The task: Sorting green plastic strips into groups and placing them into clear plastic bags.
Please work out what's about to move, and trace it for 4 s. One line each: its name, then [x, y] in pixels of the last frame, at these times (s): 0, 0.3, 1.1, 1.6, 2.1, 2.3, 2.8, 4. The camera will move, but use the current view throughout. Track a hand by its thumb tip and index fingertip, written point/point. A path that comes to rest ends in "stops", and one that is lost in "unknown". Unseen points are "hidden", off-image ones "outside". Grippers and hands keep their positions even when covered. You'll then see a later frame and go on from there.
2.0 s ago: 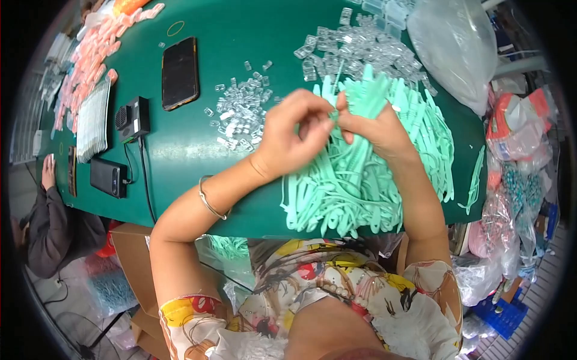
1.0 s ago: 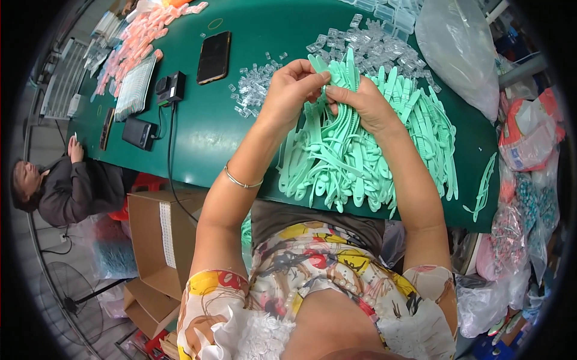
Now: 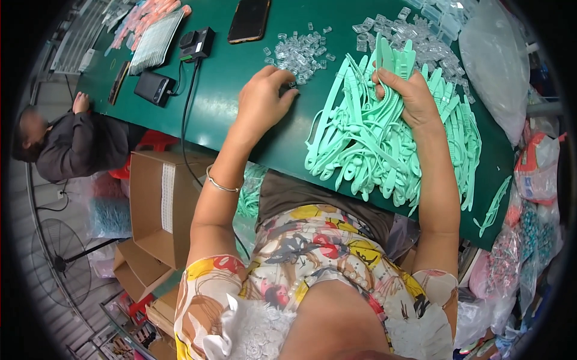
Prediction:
small clear plastic buckle: hidden hidden hidden [303, 68] [342, 53] [344, 52] [343, 52] [366, 68]
left hand: [292, 91]/[291, 79] [294, 97]/[293, 84] [297, 92]/[287, 89] [303, 69]/[305, 69] [335, 51]/[342, 55] [338, 52]/[345, 56] [338, 51]/[342, 55] [363, 67]/[356, 75]
right hand: [379, 70]/[376, 70] [380, 71]/[377, 72] [380, 72]/[376, 71] [376, 73]/[379, 76] [374, 78]/[379, 80] [371, 79]/[375, 81] [371, 80]/[375, 82] [373, 76]/[372, 69]

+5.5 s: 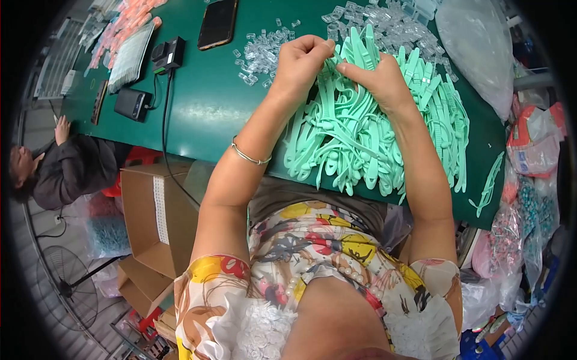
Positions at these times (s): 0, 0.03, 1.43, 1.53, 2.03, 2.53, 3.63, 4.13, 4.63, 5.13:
small clear plastic buckle: hidden hidden [327, 52] [332, 53] [339, 59] [341, 59] hidden hidden hidden hidden
small clear plastic buckle: hidden hidden hidden hidden hidden hidden hidden [282, 76] [285, 74] [315, 48]
left hand: [332, 42]/[331, 56] [330, 40]/[329, 52] [323, 57]/[318, 49] [328, 56]/[323, 48] [336, 57]/[333, 54] [343, 55]/[338, 68] [328, 40]/[329, 41] [278, 83]/[274, 76] [282, 79]/[280, 73] [310, 51]/[313, 51]
right hand: [341, 69]/[343, 60] [341, 69]/[343, 60] [348, 67]/[349, 56] [347, 67]/[347, 57] [347, 67]/[346, 56] [342, 70]/[344, 61] [348, 58]/[349, 63] [349, 57]/[349, 63] [348, 59]/[351, 66] [343, 66]/[348, 68]

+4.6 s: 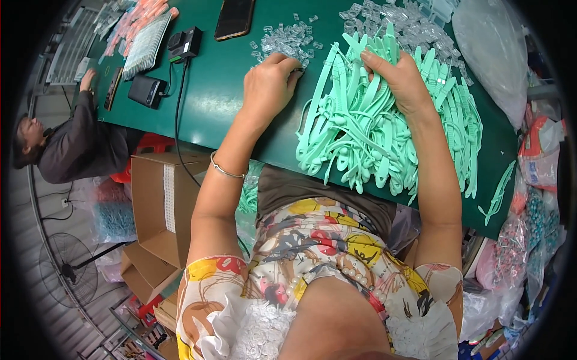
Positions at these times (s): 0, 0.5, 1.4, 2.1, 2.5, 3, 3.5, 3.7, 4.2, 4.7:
small clear plastic buckle: [300, 68] [331, 44] [355, 49] hidden hidden hidden hidden hidden hidden hidden
small clear plastic buckle: hidden hidden hidden hidden hidden hidden hidden hidden [324, 55] [351, 64]
left hand: [297, 73]/[296, 67] [325, 45]/[328, 46] [351, 48]/[342, 56] [350, 41]/[349, 52] [344, 34]/[338, 44] [333, 33]/[328, 27] [306, 68]/[301, 63] [310, 67]/[303, 64] [319, 52]/[319, 52] [346, 61]/[343, 54]

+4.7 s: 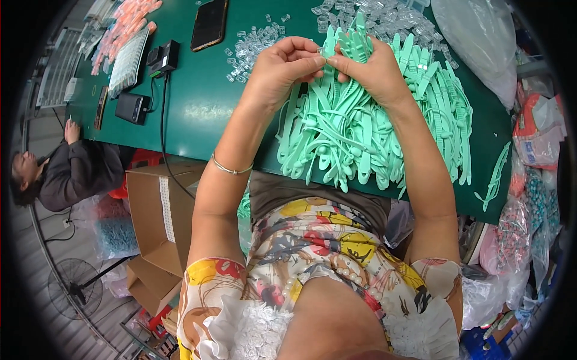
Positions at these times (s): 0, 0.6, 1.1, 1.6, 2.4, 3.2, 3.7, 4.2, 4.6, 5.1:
small clear plastic buckle: hidden hidden hidden hidden [297, 43] [327, 58] [330, 57] hidden hidden hidden
left hand: [319, 58]/[317, 50] [324, 53]/[326, 61] [315, 42]/[314, 54] [323, 41]/[317, 49] [292, 46]/[291, 39] [325, 56]/[324, 52] [331, 55]/[326, 62] [316, 47]/[312, 53] [279, 41]/[276, 36] [278, 59]/[276, 48]

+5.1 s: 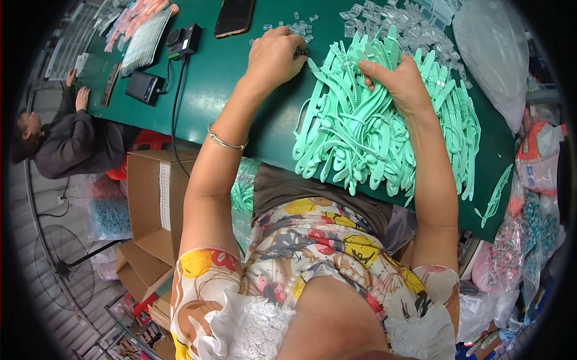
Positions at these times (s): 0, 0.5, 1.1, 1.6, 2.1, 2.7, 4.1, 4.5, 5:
small clear plastic buckle: [302, 53] [341, 57] hidden hidden [349, 62] hidden hidden hidden hidden
small clear plastic buckle: hidden hidden hidden hidden hidden hidden [282, 66] [288, 69] [339, 63]
left hand: [301, 57]/[300, 46] [333, 59]/[335, 47] [338, 62]/[341, 55] [337, 63]/[352, 54] [351, 59]/[346, 60] [342, 48]/[339, 58] [282, 69]/[279, 61] [286, 73]/[282, 67] [336, 61]/[339, 62]
right hand: [361, 64]/[363, 63] [352, 70]/[358, 64] [351, 71]/[355, 65] [353, 73]/[358, 61] [355, 68]/[358, 60] [353, 72]/[357, 64] [380, 59]/[371, 65] [365, 60]/[363, 61] [355, 69]/[360, 62]

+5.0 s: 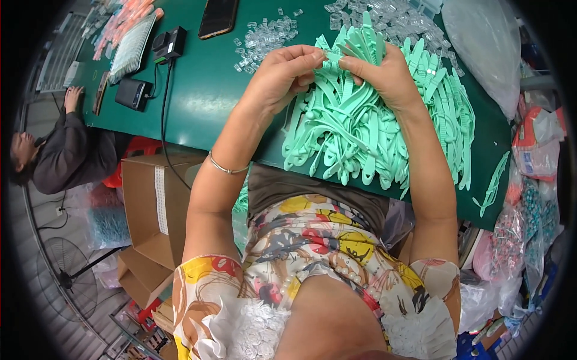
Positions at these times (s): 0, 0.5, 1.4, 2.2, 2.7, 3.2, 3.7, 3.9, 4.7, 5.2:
small clear plastic buckle: hidden hidden hidden [288, 59] [329, 57] [340, 59] hidden hidden hidden hidden
small clear plastic buckle: hidden hidden hidden hidden hidden hidden hidden hidden [258, 67] [317, 51]
left hand: [322, 55]/[326, 56] [334, 56]/[335, 62] [264, 57]/[263, 49] [284, 64]/[284, 59] [323, 53]/[329, 55] [341, 56]/[337, 72] [322, 44]/[320, 57] [314, 42]/[311, 49] [257, 72]/[251, 68] [311, 50]/[320, 51]
right hand: [342, 61]/[347, 55] [338, 66]/[341, 53] [352, 52]/[350, 54] [344, 60]/[347, 54] [337, 67]/[343, 53] [336, 71]/[339, 56] [344, 59]/[344, 59] [350, 52]/[342, 53] [349, 55]/[348, 52] [340, 63]/[345, 58]

